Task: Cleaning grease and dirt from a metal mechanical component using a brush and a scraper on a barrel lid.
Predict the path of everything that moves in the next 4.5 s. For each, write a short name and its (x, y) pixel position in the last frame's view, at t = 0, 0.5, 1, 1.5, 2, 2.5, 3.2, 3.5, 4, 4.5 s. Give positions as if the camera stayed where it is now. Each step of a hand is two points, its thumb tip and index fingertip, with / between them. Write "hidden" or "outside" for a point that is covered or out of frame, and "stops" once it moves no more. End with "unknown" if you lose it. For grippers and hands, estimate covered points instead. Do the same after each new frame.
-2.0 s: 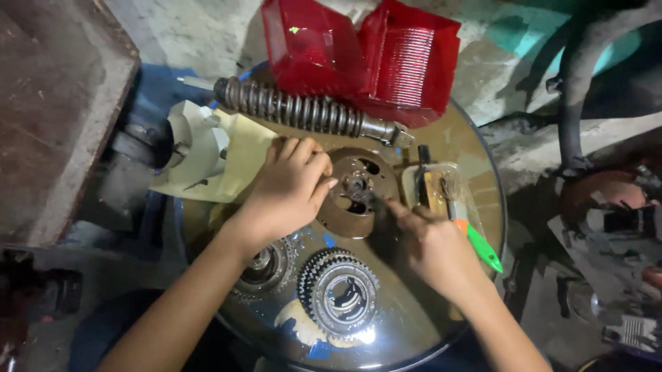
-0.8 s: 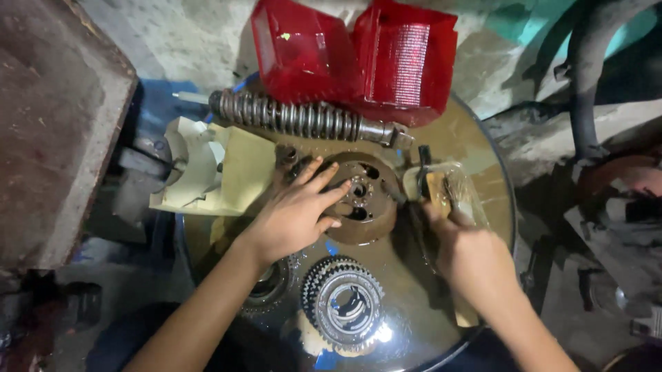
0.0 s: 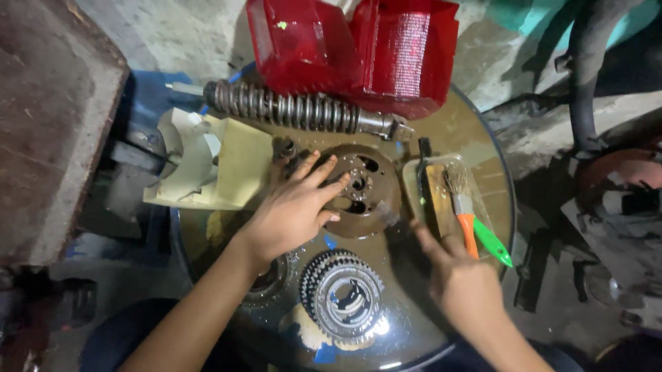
small black wire brush: (401, 219) (385, 234) (395, 219) (396, 222) (375, 227) (389, 222) (373, 234) (383, 229) (390, 224) (393, 224)
left hand: (334, 216)/(349, 177) (332, 230)/(347, 178) (329, 230)/(342, 182) (330, 231)/(338, 188) (329, 229)/(343, 182) (331, 231)/(343, 182) (329, 229)/(342, 185) (328, 229)/(345, 181) stops
right hand: (442, 270)/(417, 223) (435, 262)/(404, 233) (444, 237)/(417, 232) (442, 250)/(416, 238) (426, 253)/(398, 240) (428, 245)/(407, 235) (414, 261)/(387, 247) (427, 256)/(397, 229) (440, 253)/(408, 222) (437, 260)/(409, 226)

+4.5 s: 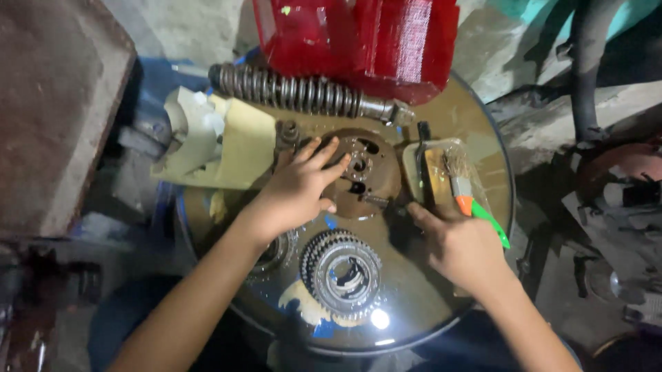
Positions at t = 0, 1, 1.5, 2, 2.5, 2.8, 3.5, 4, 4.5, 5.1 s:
small black wire brush: (393, 205) (375, 221) (373, 221) (373, 215) (385, 209) (388, 200) (389, 206) (406, 226) (393, 221) (385, 205)
right hand: (436, 240)/(409, 206) (417, 249)/(389, 228) (413, 243)/(386, 228) (412, 238)/(387, 223) (433, 236)/(403, 212) (438, 230)/(406, 205) (437, 234)/(405, 212) (455, 259)/(437, 241) (439, 241)/(422, 229) (427, 230)/(413, 217)

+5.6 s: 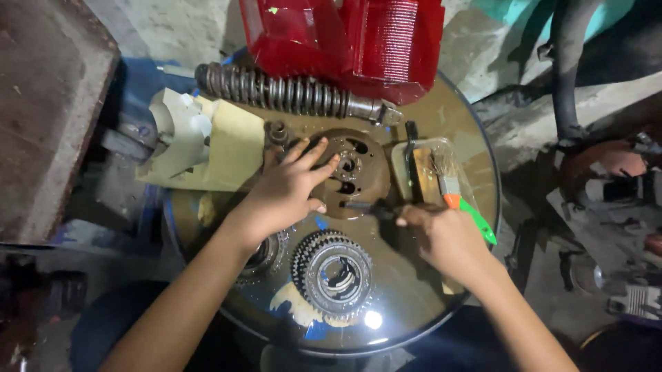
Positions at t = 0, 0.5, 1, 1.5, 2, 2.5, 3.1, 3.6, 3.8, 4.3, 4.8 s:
small black wire brush: (374, 210) (374, 216) (374, 216) (388, 242) (377, 221) (376, 223) (378, 205) (375, 204) (373, 217) (366, 222) (390, 223)
right hand: (420, 234)/(400, 219) (417, 235)/(399, 227) (418, 236)/(398, 223) (430, 247)/(412, 251) (413, 224)/(400, 220) (411, 232)/(409, 230) (403, 223)/(408, 218) (403, 221)/(411, 219) (401, 236)/(404, 227) (389, 230)/(400, 228) (415, 230)/(428, 239)

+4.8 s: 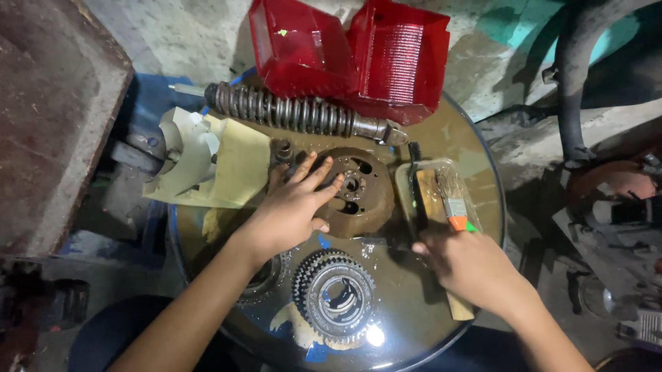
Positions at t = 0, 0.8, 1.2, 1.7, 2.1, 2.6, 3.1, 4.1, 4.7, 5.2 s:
small black wire brush: (393, 243) (382, 236) (378, 227) (374, 240) (385, 226) (391, 218) (388, 224) (363, 231) (359, 239) (364, 239)
left hand: (322, 227)/(341, 180) (325, 229)/(339, 183) (325, 229)/(339, 184) (324, 228)/(343, 181) (324, 228)/(338, 183) (337, 237)/(344, 205) (336, 239)/(336, 212) (316, 226)/(323, 207) (318, 228)/(331, 206) (320, 225)/(330, 208)
right hand: (419, 251)/(432, 260) (406, 243)/(409, 236) (403, 243)/(402, 230) (390, 254)/(407, 250) (411, 245)/(413, 233) (417, 236)/(428, 234) (414, 236)/(417, 232) (373, 245)/(389, 252) (370, 254)/(390, 267) (383, 258)/(393, 262)

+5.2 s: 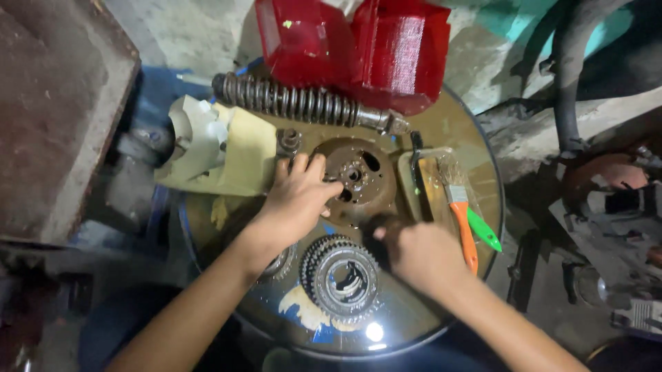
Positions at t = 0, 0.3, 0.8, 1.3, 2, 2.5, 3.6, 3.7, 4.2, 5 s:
right hand: (387, 241)/(397, 246) (382, 248)/(388, 250) (374, 242)/(385, 247) (370, 243)/(382, 247) (382, 250)/(392, 255) (386, 248)/(398, 249) (387, 244)/(397, 252) (385, 249)/(395, 255) (382, 245)/(398, 246) (393, 233)/(407, 238)

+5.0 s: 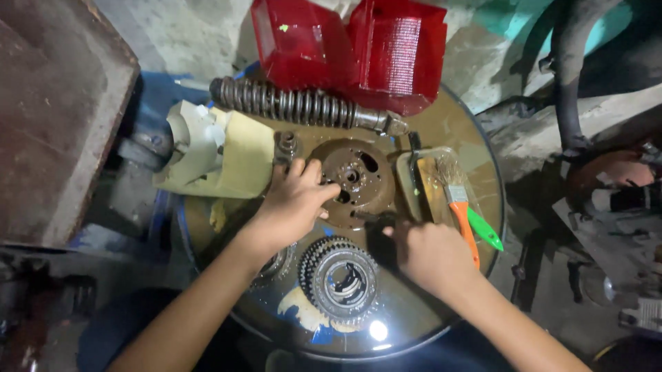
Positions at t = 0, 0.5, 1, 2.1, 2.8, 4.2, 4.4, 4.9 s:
small black wire brush: (378, 219) (391, 230) (381, 245) (361, 236) (363, 218) (371, 215) (360, 200) (211, 39)
round rusty metal flywheel: (353, 180) (352, 179) (352, 179) (351, 181) (351, 179) (349, 181) (324, 175) hidden
left hand: (322, 216)/(330, 200) (326, 224)/(329, 201) (323, 222)/(327, 203) (322, 222)/(330, 198) (331, 224)/(343, 203) (329, 231)/(335, 214) (315, 218)/(315, 201) (231, 201)/(224, 164)
right hand: (392, 234)/(407, 239) (408, 255)/(421, 250) (417, 271)/(405, 242) (390, 263)/(389, 261) (390, 224)/(385, 223) (388, 199)/(400, 201) (394, 197)/(405, 198) (394, 187)/(401, 189)

